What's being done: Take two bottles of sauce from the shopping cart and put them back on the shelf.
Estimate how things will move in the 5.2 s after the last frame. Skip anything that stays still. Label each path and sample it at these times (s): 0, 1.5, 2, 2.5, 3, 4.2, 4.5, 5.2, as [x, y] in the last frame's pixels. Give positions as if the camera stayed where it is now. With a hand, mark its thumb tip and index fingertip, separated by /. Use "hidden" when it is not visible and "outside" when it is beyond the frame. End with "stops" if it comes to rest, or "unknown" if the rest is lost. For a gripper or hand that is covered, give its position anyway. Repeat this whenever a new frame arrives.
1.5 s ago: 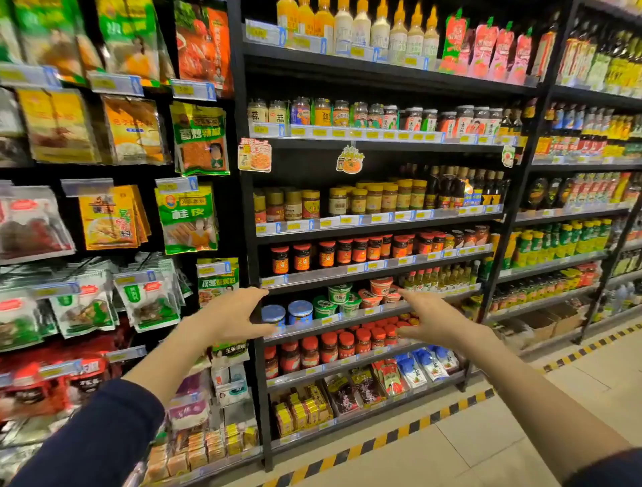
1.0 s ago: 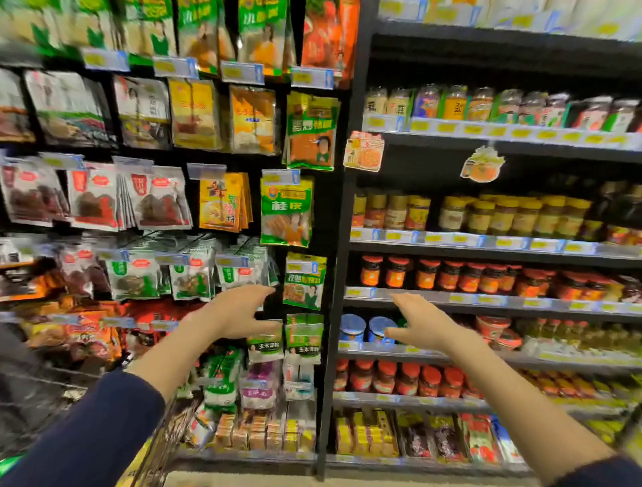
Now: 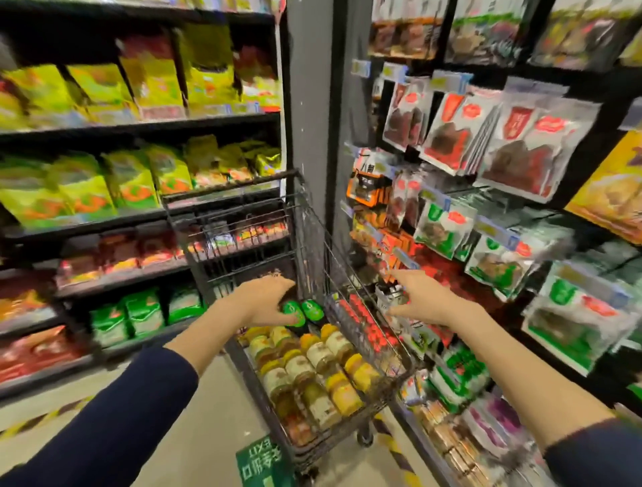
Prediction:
red-label sauce jar with gold lid: [292, 419] [289, 442] [293, 430] [293, 383] [270, 356] [294, 268] [343, 199] outside
cream-label sauce jar with gold lid: [318, 401] [318, 401] [318, 401] [318, 401] [315, 406] [332, 260] [395, 195] outside
left hand: [301, 315]/[297, 275] [308, 440]/[287, 460] [317, 428]/[291, 444] [313, 380]/[298, 376] [288, 353]/[272, 350] [314, 285]/[295, 268] [359, 227]/[337, 205] outside/[623, 190]
right hand: [382, 310]/[384, 267] [333, 369]/[324, 354] [340, 372]/[333, 362] [338, 396]/[334, 387] [319, 420]/[323, 409] [331, 278]/[332, 268] [391, 218]/[396, 197] outside

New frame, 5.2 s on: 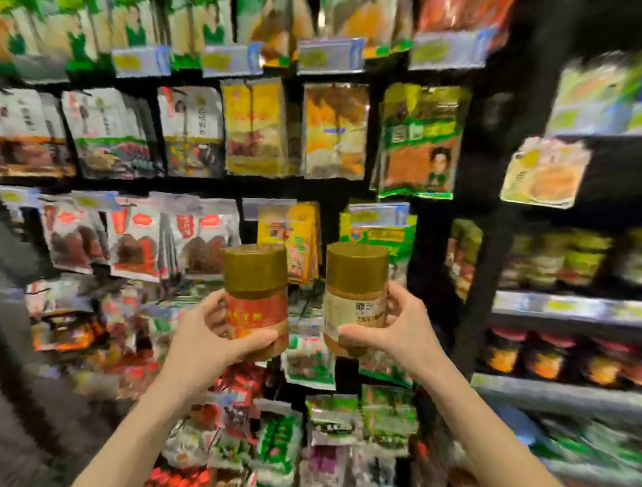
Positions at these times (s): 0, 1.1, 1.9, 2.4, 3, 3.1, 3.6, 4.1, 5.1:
red-label sauce jar with gold lid: [256, 301] [616, 251] [540, 262] [526, 270] [542, 274] stops
cream-label sauce jar with gold lid: [355, 298] outside outside outside [621, 257] [612, 257] [610, 256] [567, 256] [554, 272]
left hand: [275, 346]/[248, 284] outside/[580, 240] [562, 279]/[519, 255] [548, 291]/[504, 269] [605, 256]/[559, 227] outside/[597, 206] outside/[600, 214] [615, 236]/[566, 212] [593, 263]/[560, 222]
right hand: [334, 331]/[355, 286] outside outside outside [628, 276]/[628, 243] [621, 278]/[618, 244] [619, 273]/[625, 241] [627, 312]/[623, 267] [638, 335]/[624, 290]

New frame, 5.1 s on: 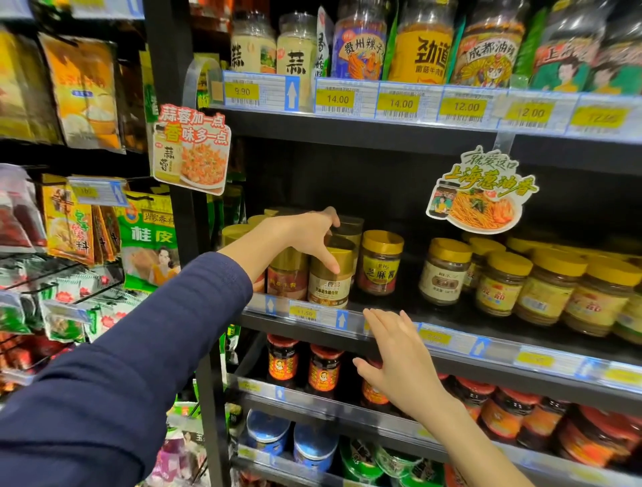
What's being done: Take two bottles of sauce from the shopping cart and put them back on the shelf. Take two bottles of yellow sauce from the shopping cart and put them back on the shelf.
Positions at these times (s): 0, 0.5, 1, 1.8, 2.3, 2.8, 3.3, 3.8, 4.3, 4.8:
left hand: [342, 268]/[339, 221] [315, 276]/[318, 232] outside outside outside outside outside outside outside outside
right hand: [351, 352]/[362, 300] [355, 356]/[361, 300] [135, 418]/[138, 357] outside outside outside outside outside outside outside

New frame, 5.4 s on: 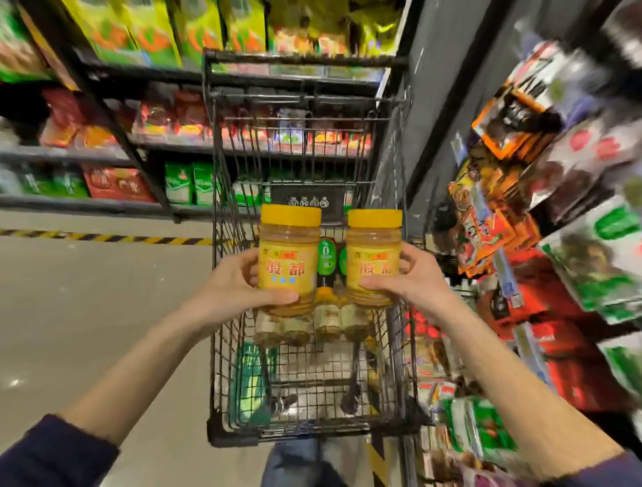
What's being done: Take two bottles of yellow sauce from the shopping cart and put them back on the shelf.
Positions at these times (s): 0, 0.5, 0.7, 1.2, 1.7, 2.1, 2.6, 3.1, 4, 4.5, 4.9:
yellow-label sauce jar with yellow lid: [289, 259] [446, 133] outside hidden hidden hidden hidden hidden hidden hidden hidden
yellow-label sauce jar with yellow lid: [373, 257] outside hidden hidden hidden hidden hidden hidden hidden hidden hidden
left hand: [297, 301]/[293, 263] [421, 246]/[442, 151] [604, 387]/[628, 187] unknown
right hand: [357, 289]/[371, 252] [566, 267]/[639, 196] outside unknown

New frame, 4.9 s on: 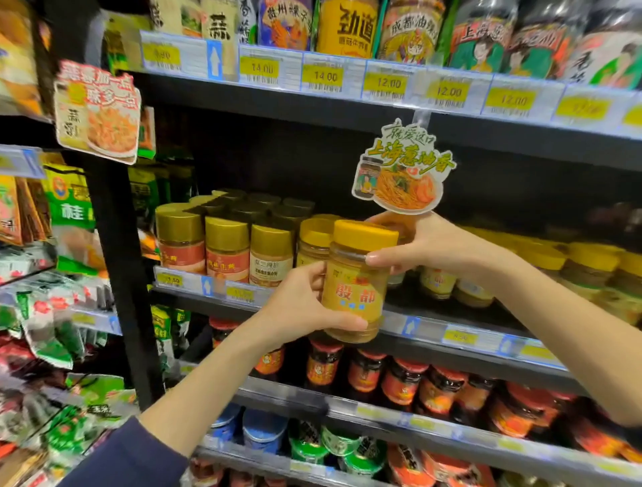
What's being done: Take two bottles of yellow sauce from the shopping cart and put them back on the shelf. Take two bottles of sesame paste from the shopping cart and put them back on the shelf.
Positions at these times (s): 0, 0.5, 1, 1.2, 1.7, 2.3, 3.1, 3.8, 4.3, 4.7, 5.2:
yellow-label sauce jar with yellow lid: [358, 281] [377, 268] [386, 255] [376, 262] [366, 266] [367, 265] hidden hidden hidden hidden hidden
left hand: [367, 324]/[357, 271] [387, 309]/[374, 255] [309, 333]/[298, 284] [304, 335]/[296, 288] [301, 334]/[295, 289] [304, 333]/[300, 281] outside outside outside outside outside
right hand: [365, 259]/[359, 225] [380, 252]/[371, 212] [382, 245]/[385, 213] [369, 255]/[384, 218] [365, 264]/[369, 231] [365, 263]/[371, 223] outside outside outside outside outside

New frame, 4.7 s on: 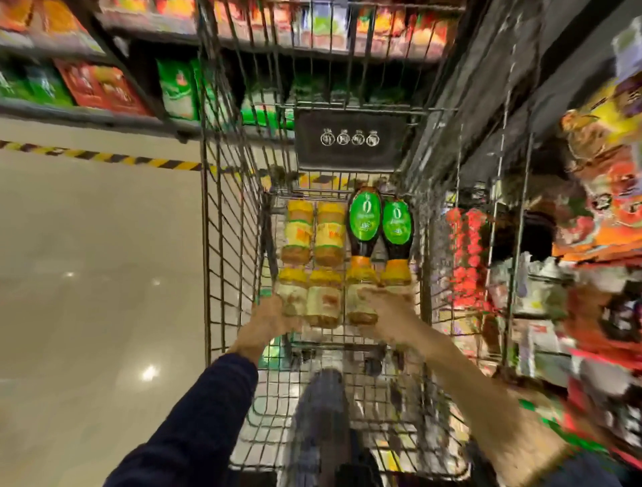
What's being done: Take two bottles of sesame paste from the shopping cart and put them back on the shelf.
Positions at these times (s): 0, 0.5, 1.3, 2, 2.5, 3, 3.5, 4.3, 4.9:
beige-label sesame paste jar with yellow lid: [291, 293] [291, 296] [267, 266] [244, 251] [225, 263] hidden hidden hidden hidden
beige-label sesame paste jar with yellow lid: [324, 298] [324, 298] [324, 298] [312, 299] [338, 247] hidden hidden hidden hidden
left hand: [306, 324]/[288, 311] [306, 314]/[287, 306] [288, 292]/[283, 274] [258, 278]/[260, 259] [254, 348]/[247, 270] unknown
right hand: [359, 324]/[354, 285] [350, 322]/[349, 289] [328, 311]/[329, 300] [296, 310]/[312, 310] [324, 293]/[342, 265] unknown

